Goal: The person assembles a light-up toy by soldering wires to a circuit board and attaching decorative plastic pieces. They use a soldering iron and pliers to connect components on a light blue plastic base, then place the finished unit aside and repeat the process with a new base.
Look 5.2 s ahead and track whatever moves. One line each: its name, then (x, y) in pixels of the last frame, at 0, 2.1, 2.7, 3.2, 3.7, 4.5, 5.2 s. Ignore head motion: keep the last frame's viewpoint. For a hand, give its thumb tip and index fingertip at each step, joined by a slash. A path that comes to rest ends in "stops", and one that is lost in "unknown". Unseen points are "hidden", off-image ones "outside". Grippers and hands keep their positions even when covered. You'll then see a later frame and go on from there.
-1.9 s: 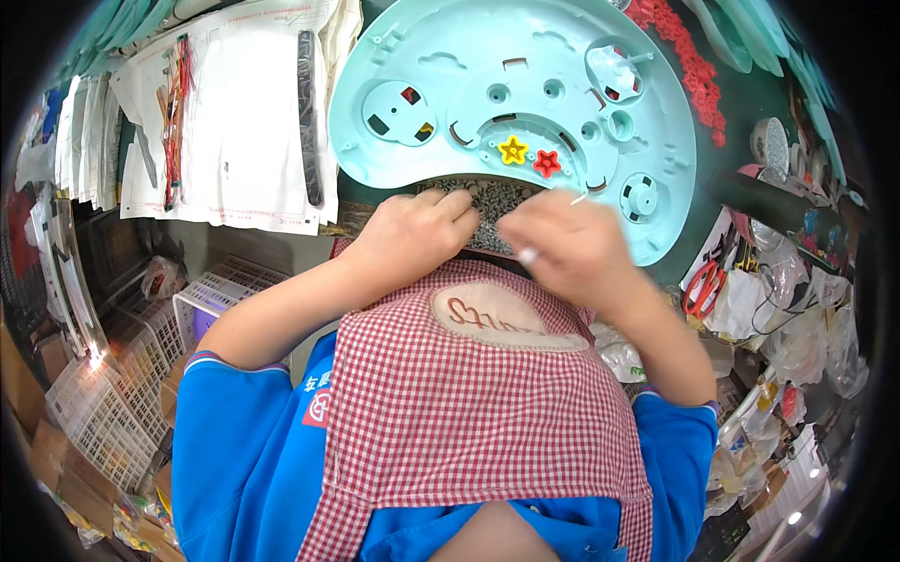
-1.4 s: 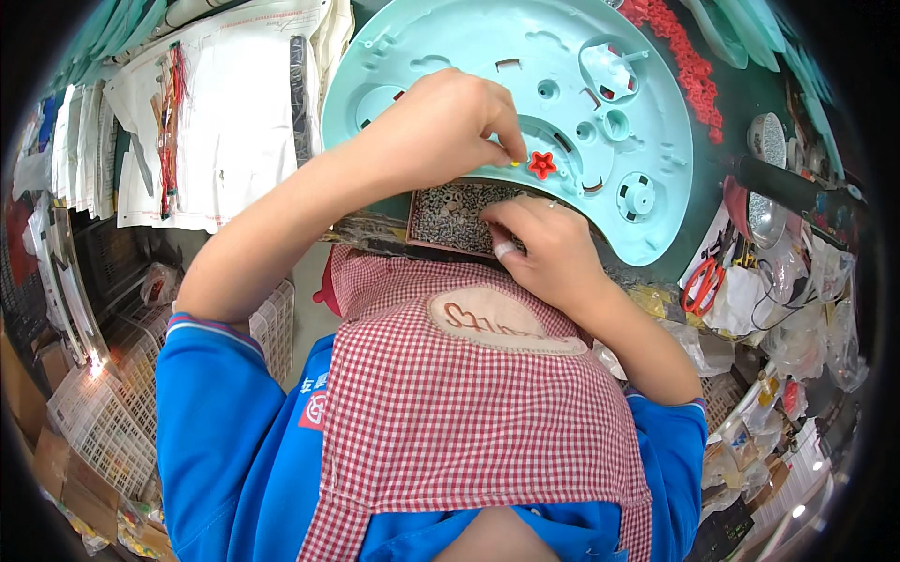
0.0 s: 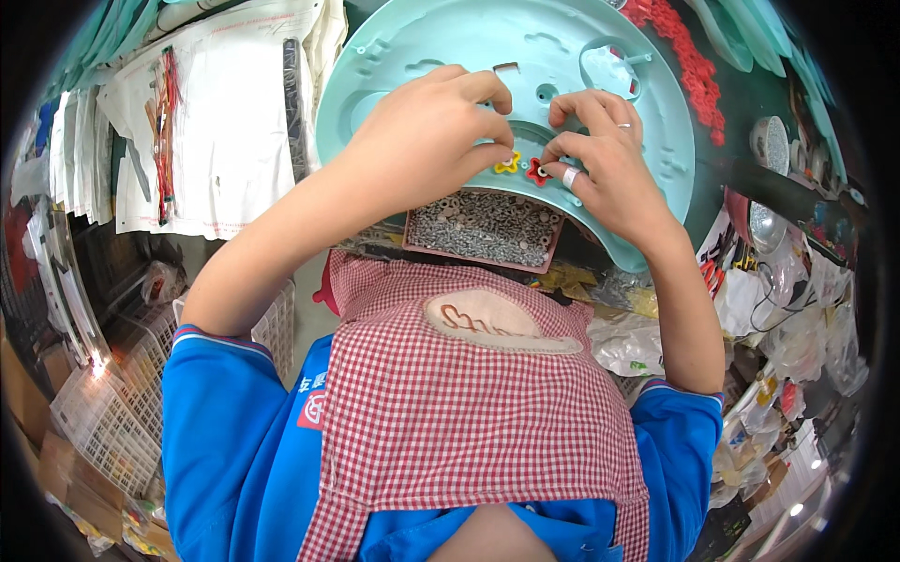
dark green electric screwdriver: (787, 197) (754, 282) (672, 301) (671, 301) (709, 314) (750, 285) (720, 267)
right hand: (557, 169)/(560, 159) (737, 344)/(747, 190) (619, 344)/(669, 171) (619, 359)/(673, 179) (699, 431)/(764, 221) (737, 375)/(790, 188) (675, 284)/(714, 121)

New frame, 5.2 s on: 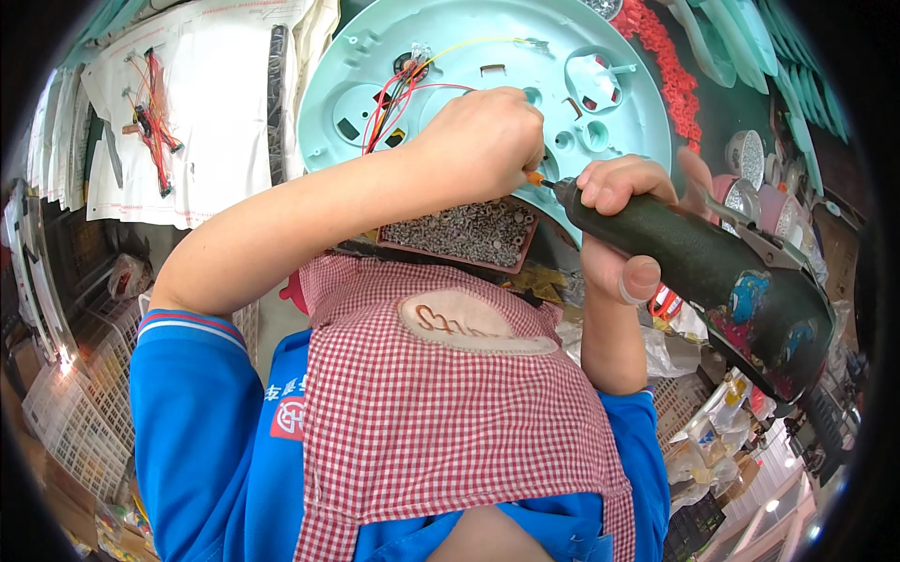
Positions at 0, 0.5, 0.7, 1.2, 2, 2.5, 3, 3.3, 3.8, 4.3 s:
light blue plastic toy base: (489, 77) (489, 77) (489, 77) (489, 77) (489, 77) (489, 77) (489, 77) (489, 77) (503, 85) (545, 85)
dark green electric screwdriver: (696, 267) (644, 310) (680, 320) (686, 329) (691, 237) (719, 234) (691, 220) (642, 186) (742, 215) (765, 196)
wire harness with orange circuit board: (415, 96) (434, 114) (434, 114) (434, 114) (408, 91) (404, 91) (413, 90) (419, 85) (441, 127) (558, 180)
left hand: (515, 172)/(519, 164) (503, 211)/(504, 196) (497, 252)/(497, 236) (480, 248)/(482, 235) (478, 150)/(477, 146) (496, 180)/(491, 164) (472, 188)/(476, 153) (453, 187)/(461, 148) (398, 84)/(410, 64) (550, 169)/(585, 146)
right hand: (656, 279)/(695, 129) (618, 379)/(660, 206) (675, 411)/(730, 217) (679, 426)/(744, 213) (651, 316)/(686, 101) (729, 359)/(757, 113) (696, 352)/(710, 73) (588, 288)/(614, 55) (757, 292)/(768, 121) (747, 172)/(764, 150)

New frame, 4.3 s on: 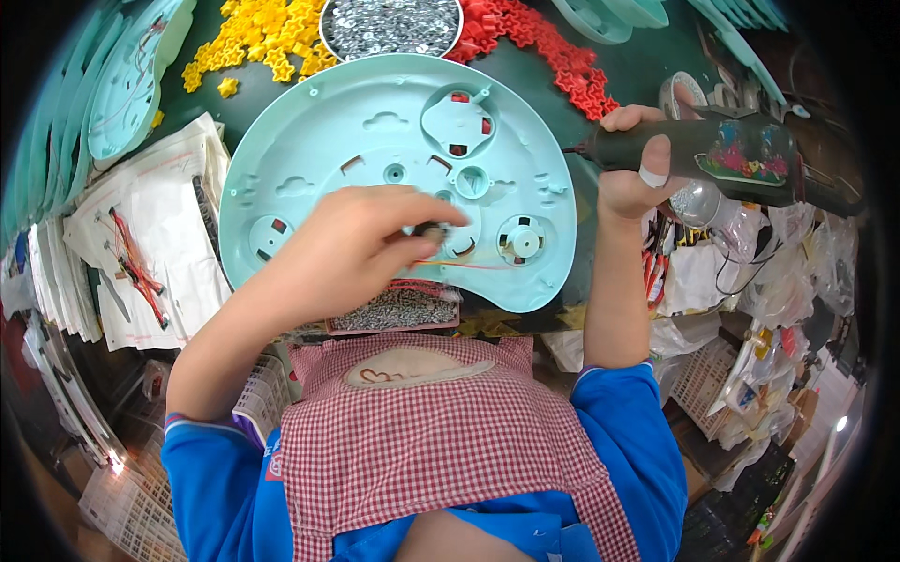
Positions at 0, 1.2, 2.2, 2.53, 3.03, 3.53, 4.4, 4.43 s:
dark green electric screwdriver: (696, 152) (686, 236) (704, 253) (678, 261) (669, 254) (645, 260) (627, 293) (626, 293)
wire harness with orange circuit board: (439, 246) (477, 236) (487, 231) (478, 227) (402, 222) (402, 222) hidden hidden
left hand: (423, 242)/(450, 205) (482, 206)/(489, 187) (495, 205)/(500, 189) (480, 206)/(489, 192) (378, 38)/(367, 38) (448, 101)/(448, 88) (460, 234)/(478, 209) (457, 231)/(474, 210)
right hand: (658, 137)/(682, 96) (713, 345)/(733, 136) (720, 355)/(752, 163) (689, 381)/(728, 149) (645, 338)/(667, 125) (615, 341)/(644, 131) (647, 409)/(672, 131) (644, 411)/(672, 134)

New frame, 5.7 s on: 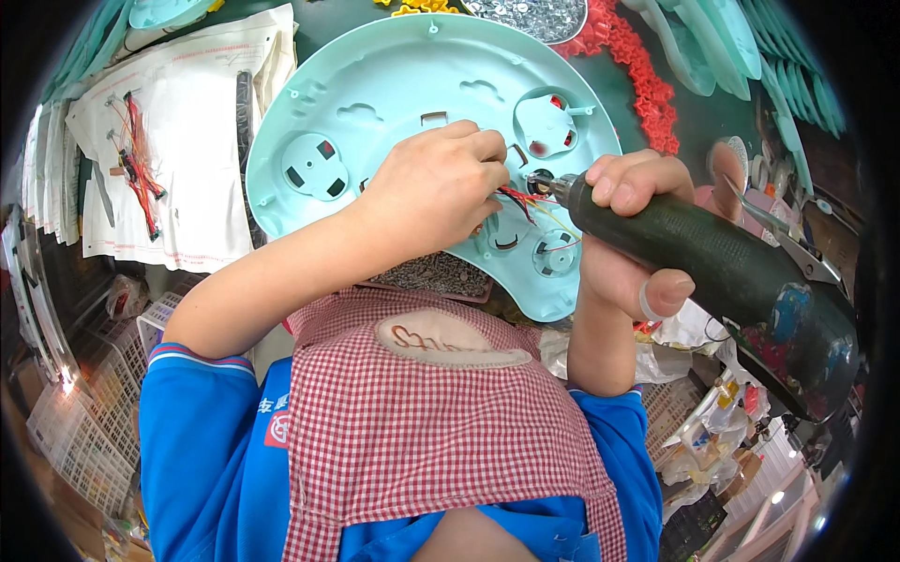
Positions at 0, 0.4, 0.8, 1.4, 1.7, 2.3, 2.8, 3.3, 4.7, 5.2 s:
dark green electric screwdriver: (710, 267) (706, 224) (734, 256) (735, 240) stops
wire harness with orange circuit board: (520, 200) (516, 195) (472, 186) (463, 186) (455, 194) (444, 199) (447, 202) (454, 206) (455, 211) hidden
left hand: (488, 206)/(495, 183) (486, 197)/(494, 181) (484, 143)/(483, 153) (433, 153)/(427, 144) (419, 171)/(412, 148) (419, 233)/(404, 149) (417, 230)/(399, 149) (427, 235)/(419, 145) (413, 234)/(397, 163) outside
right hand: (683, 331)/(723, 128) (712, 284)/(715, 109) (720, 237)/(734, 222) (469, 134)/(448, 113) (438, 148)/(431, 132) (446, 156)/(441, 149) (478, 144)/(467, 133) (498, 150)/(471, 134) (531, 182)/(523, 151) (714, 75)/(714, 65)

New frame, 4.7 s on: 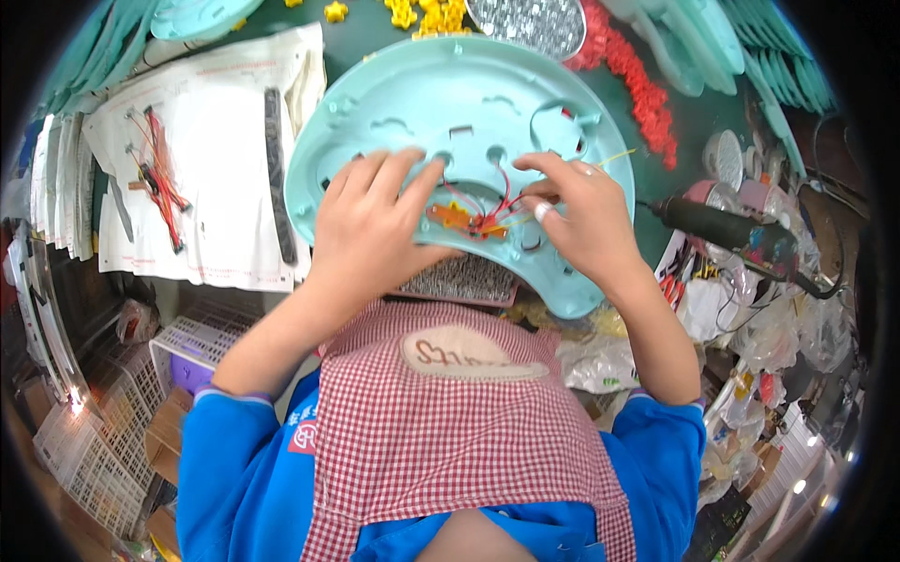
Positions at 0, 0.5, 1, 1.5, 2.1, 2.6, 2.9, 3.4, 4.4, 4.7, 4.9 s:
light blue plastic toy base: (464, 148) outside outside outside outside outside outside hidden hidden hidden hidden
light blue plastic toy base: hidden outside outside (491, 131) (469, 152) stops
wire harness with orange circuit board: (481, 218) outside outside outside hidden hidden hidden hidden hidden hidden hidden
yellow plastic star: hidden hidden hidden outside (453, 227) (459, 216) (474, 206) (476, 210) (466, 209) stops
red plastic star: hidden hidden hidden hidden (642, 108) (580, 133) (500, 219) stops
left hand: (441, 243)/(426, 174) (233, 4)/outside outside outside (436, 221)/(452, 220) (436, 249)/(445, 228) (446, 234)/(465, 214) (445, 237)/(456, 218) (448, 212)/(472, 224) (457, 245)/(476, 256) (414, 292)/(421, 281)
right hand: (548, 189)/(539, 160) (702, 75)/(702, 66) (698, 32)/(705, 24) (581, 252)/(582, 255) (639, 113)/(639, 100) (583, 144)/(578, 121) (523, 216)/(505, 214) (527, 219)/(505, 214) (518, 214)/(479, 205) (525, 207)/(483, 201) (498, 286)/(481, 274)

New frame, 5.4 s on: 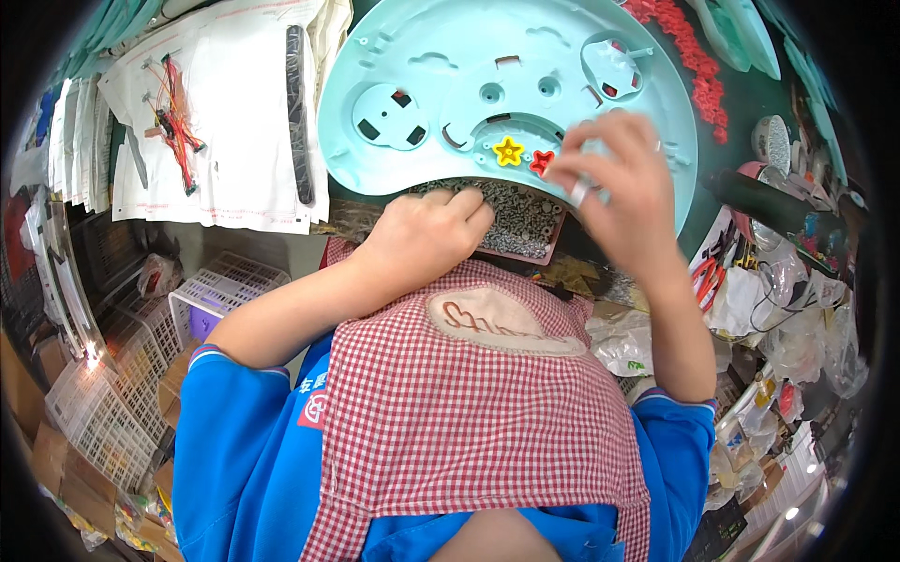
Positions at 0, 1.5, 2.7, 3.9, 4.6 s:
dark green electric screwdriver: (780, 214) (780, 214) (784, 276) (782, 250) (844, 212)
wire harness with orange circuit board: (174, 119) (174, 119) hidden (71, 132) outside
left hand: (462, 226)/(466, 218) (292, 75)/(288, 57) unknown
right hand: (561, 179)/(562, 170) (793, 263)/(807, 246) (782, 302)/(758, 236) (779, 273)/(786, 230) (541, 64)/(543, 26)

